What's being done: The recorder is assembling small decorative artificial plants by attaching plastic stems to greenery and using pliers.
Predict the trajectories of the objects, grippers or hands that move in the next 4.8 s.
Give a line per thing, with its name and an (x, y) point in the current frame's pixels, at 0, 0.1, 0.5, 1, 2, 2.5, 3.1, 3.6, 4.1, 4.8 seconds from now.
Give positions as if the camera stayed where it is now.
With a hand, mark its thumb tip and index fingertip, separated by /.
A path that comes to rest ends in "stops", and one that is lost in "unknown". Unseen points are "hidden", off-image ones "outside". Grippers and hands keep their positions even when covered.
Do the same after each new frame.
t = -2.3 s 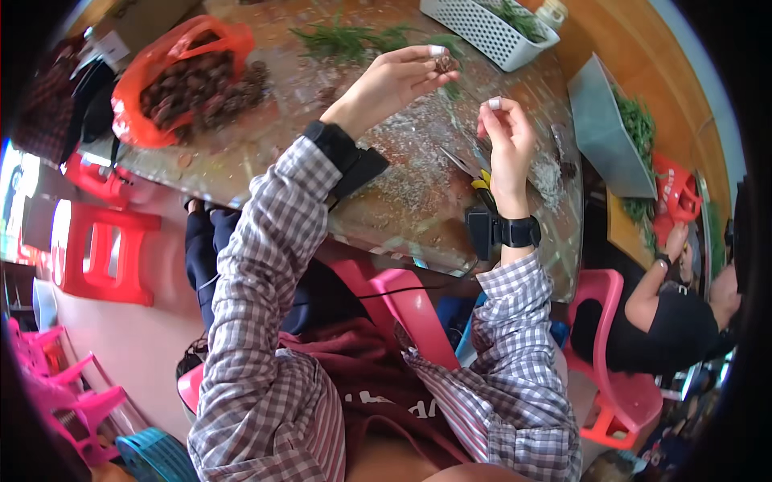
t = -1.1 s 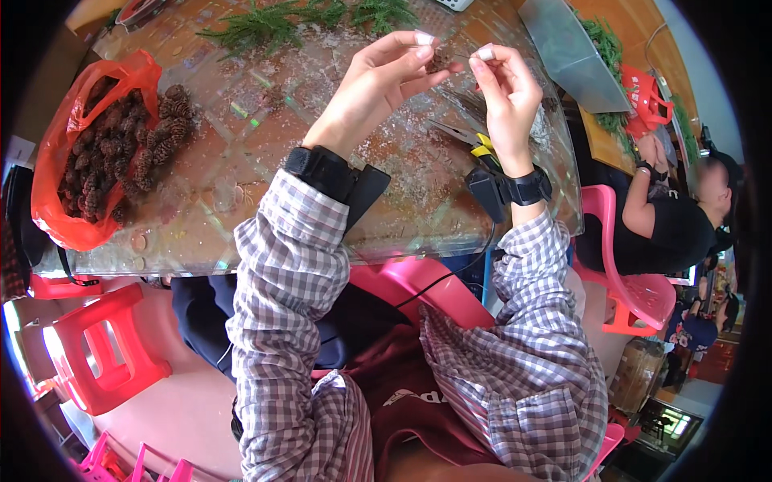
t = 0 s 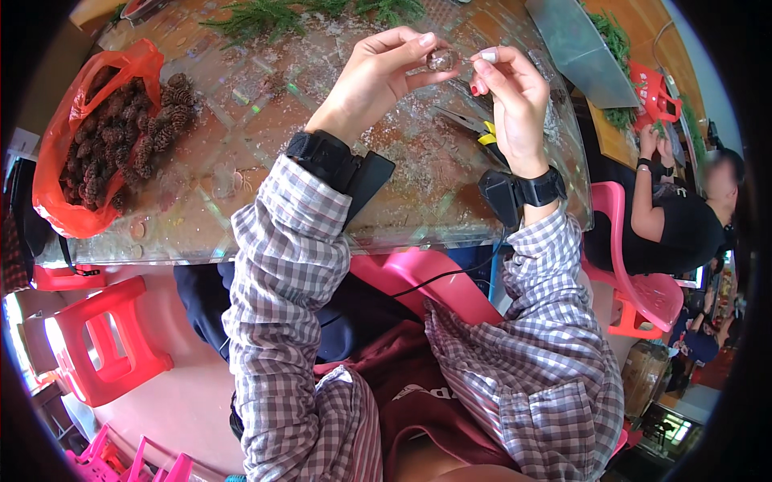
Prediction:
small pine cone with wire stem: (442, 59) (443, 57) (451, 63) (458, 91) (457, 83) (456, 80) (460, 79) (469, 80) (491, 83) (472, 78)
left hand: (421, 37)/(435, 41) (425, 40)/(440, 40) (429, 48)/(452, 41) (442, 66)/(458, 73) (451, 68)/(452, 34) (448, 63)/(448, 31) (454, 65)/(451, 35) (462, 74)/(468, 57) (488, 85)/(473, 31) (486, 75)/(481, 11)
right hand: (481, 65)/(476, 58) (484, 65)/(480, 58) (494, 61)/(489, 53) (498, 65)/(488, 62) (488, 70)/(462, 57) (481, 71)/(462, 60) (480, 70)/(470, 62) (486, 74)/(482, 72) (508, 63)/(510, 61) (501, 66)/(492, 61)

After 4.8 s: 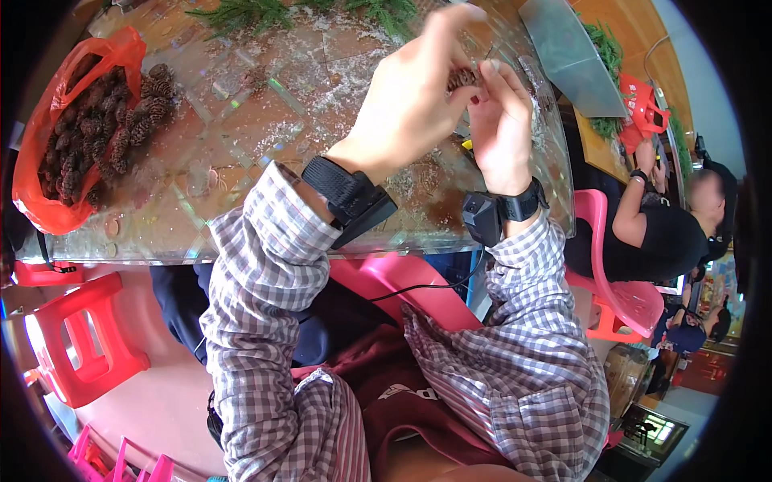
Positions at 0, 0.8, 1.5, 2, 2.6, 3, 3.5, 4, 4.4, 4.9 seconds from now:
small pine cone with wire stem: (462, 81) (462, 83) (472, 86) (460, 64) (480, 66) (461, 58) (454, 53) (447, 57) (440, 63) (432, 75)
green artificial fir sprig: (249, 13) (249, 13) (249, 13) (249, 13) outside (235, 7) (393, 18) (371, 41) stops
left hand: (477, 78)/(478, 13) (451, 69)/(439, 34) (476, 94)/(459, 30) (443, 59)/(424, 23) outside outside (362, 27)/(368, 9) (91, 115)/(53, 76) unknown
right hand: (493, 71)/(484, 65) (493, 68)/(471, 53) (497, 75)/(486, 73) (486, 54)/(474, 43) (503, 47)/(471, 42) (478, 51)/(456, 37) (453, 60)/(454, 42) (448, 65)/(448, 49) (437, 71)/(437, 55) (422, 88)/(425, 71)

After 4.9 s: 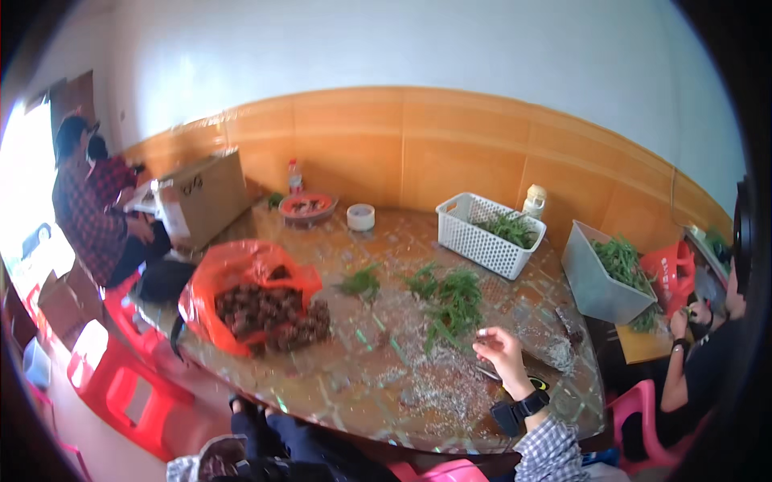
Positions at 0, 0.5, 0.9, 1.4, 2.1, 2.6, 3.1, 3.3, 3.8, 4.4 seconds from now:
small pine cone with wire stem: (484, 341) (473, 336) (471, 338) (474, 339) (479, 343) (481, 335) (487, 327) (489, 327) (501, 325) (497, 318)
green artificial fir sprig: (448, 321) (448, 321) (448, 321) (448, 321) (448, 321) (448, 321) (453, 322) (449, 326) (437, 314) (415, 272)
left hand: (173, 246)/(153, 213) (336, 386)/(325, 370) outside/(381, 469) (494, 437)/(487, 426) (378, 422)/(376, 404) (416, 318)/(406, 302) (442, 326)/(445, 302) (435, 334)/(444, 308) (428, 315)/(425, 305) (416, 278)/(422, 279)
right hand: (477, 350)/(481, 338) (472, 340)/(472, 330) (470, 341)/(468, 333) (469, 342)/(469, 333) (477, 348)/(477, 338) (476, 341)/(475, 332) (487, 329)/(487, 323) (489, 330)/(489, 324) (501, 327)/(501, 321) (498, 321)/(496, 315)

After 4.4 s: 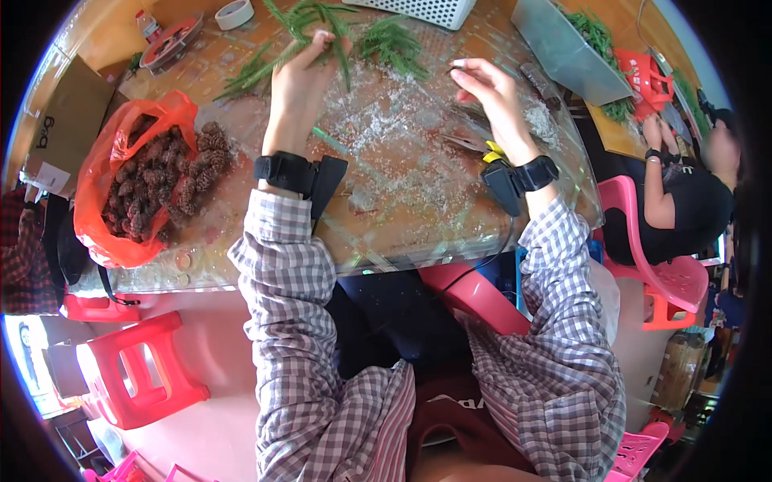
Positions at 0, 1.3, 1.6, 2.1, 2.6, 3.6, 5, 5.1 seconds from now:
small pine cone with wire stem: (456, 71) (438, 72) (438, 75) (436, 76) (437, 79) (444, 78) (435, 84) (434, 84)
green artificial fir sprig: (309, 24) (410, 67) (408, 66) (407, 69) (401, 73) (412, 75) (407, 64) (408, 62)
left hand: (317, 37)/(326, 36) (399, 46)/outside (404, 63)/(379, 19) (397, 51)/(373, 17) (371, 46)/(380, 44) (395, 63)/(392, 49) (400, 66)/(387, 62) (396, 68)/(387, 63)
right hand: (458, 75)/(453, 67) (435, 85)/(437, 65) (441, 85)/(439, 64) (438, 84)/(436, 67) (431, 93)/(438, 66) (443, 82)/(445, 64) (435, 98)/(439, 74) (434, 100)/(438, 75)

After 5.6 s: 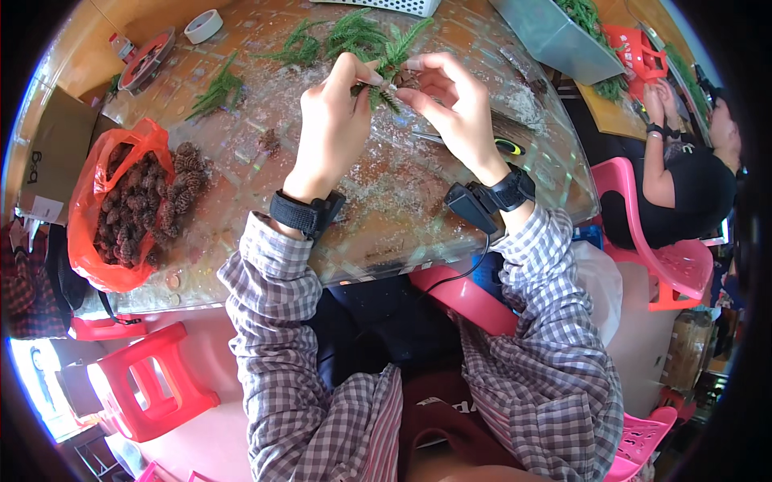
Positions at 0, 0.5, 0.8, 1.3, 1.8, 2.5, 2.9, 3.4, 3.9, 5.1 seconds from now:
small pine cone with wire stem: (405, 80) (408, 89) (407, 88) (412, 86) (408, 89) (411, 88) (417, 91) (410, 88) (407, 96) hidden
green artificial fir sprig: (391, 65) (380, 64) (377, 61) (372, 69) (376, 74) (381, 71) (371, 59) (392, 72) (387, 70) (401, 80)
left hand: (368, 82)/(363, 77) (361, 71)/(354, 56) (355, 72)/(352, 48) (356, 69)/(343, 55) (347, 63)/(341, 53) (367, 72)/(346, 49) (358, 74)/(330, 48) (380, 91)/(360, 48) (387, 90)/(341, 38) (405, 110)/(410, 73)
right hand: (405, 96)/(409, 69) (403, 103)/(406, 80) (404, 101)/(406, 80) (410, 99)/(409, 80) (407, 101)/(406, 80) (408, 100)/(410, 77) (420, 99)/(424, 73) (407, 104)/(411, 78) (402, 108)/(412, 79) (414, 101)/(424, 92)

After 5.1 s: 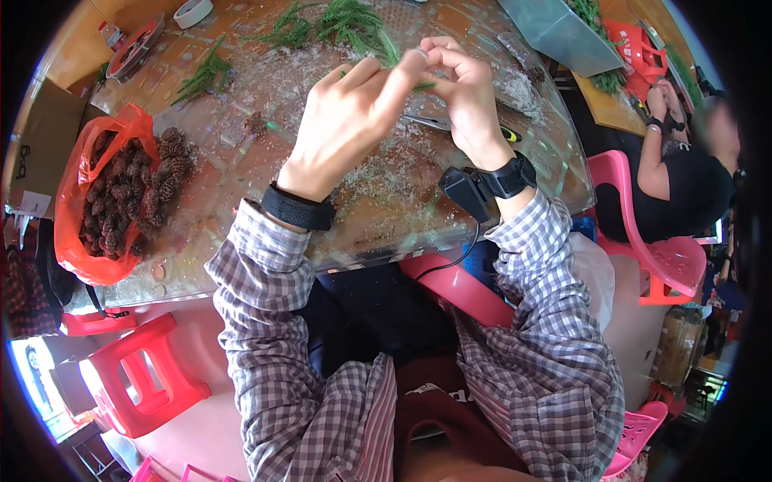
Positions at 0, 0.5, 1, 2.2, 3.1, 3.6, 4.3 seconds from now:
small pine cone with wire stem: hidden hidden hidden hidden (341, 84) (350, 78) (365, 67)
green artificial fir sprig: (392, 58) (387, 97) (429, 61) (396, 68) (361, 97) (362, 112) (366, 47)
yellow and black pliers: (501, 133) (501, 133) (501, 133) (501, 133) (488, 105) (464, 128) (454, 108)
left hand: (395, 88)/(402, 49) (366, 72)/(362, 50) (390, 61)/(370, 19) (369, 73)/(374, 51) (352, 51)/(357, 68) (365, 62)/(380, 81) (395, 69)/(380, 58)
right hand: (405, 80)/(416, 71) (418, 101)/(416, 79) (424, 70)/(426, 66) (430, 57)/(422, 47) (491, 136)/(498, 114) (492, 158)/(477, 124) (465, 153)/(453, 125)

